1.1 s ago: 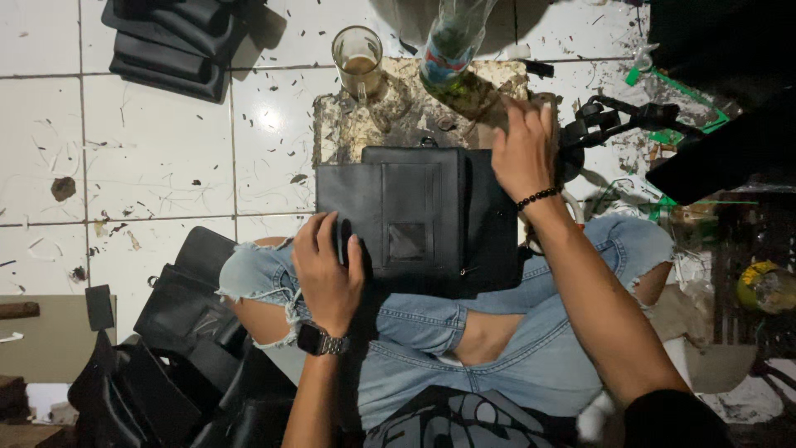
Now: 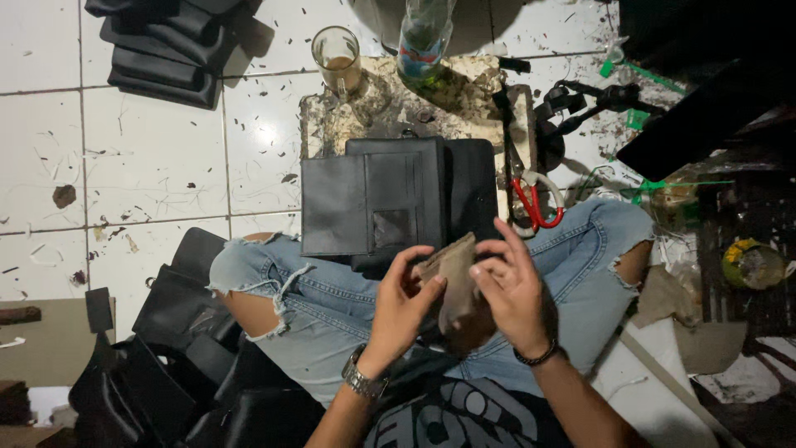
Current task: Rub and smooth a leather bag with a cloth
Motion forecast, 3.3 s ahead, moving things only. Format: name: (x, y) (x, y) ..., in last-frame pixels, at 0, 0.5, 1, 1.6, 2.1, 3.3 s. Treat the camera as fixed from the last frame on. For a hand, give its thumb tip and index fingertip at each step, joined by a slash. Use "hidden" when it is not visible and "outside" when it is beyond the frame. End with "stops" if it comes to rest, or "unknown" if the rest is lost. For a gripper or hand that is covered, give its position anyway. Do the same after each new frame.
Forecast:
beige cloth: (453, 281) (447, 294) (452, 284) (482, 235) (508, 97) (491, 205)
clear plastic bottle with blue label: (424, 37) (424, 37) (424, 37) (424, 37) outside (362, 183)
left hand: (447, 276)/(438, 251) (448, 282)/(434, 242) (435, 267)/(428, 255) (460, 260)/(471, 244) (461, 10)/outside (425, 185)/(462, 136)
right hand: (475, 269)/(501, 221) (454, 298)/(452, 289) (459, 279)/(457, 286) (480, 231)/(462, 225) (509, 98)/(508, 71) (490, 199)/(484, 181)

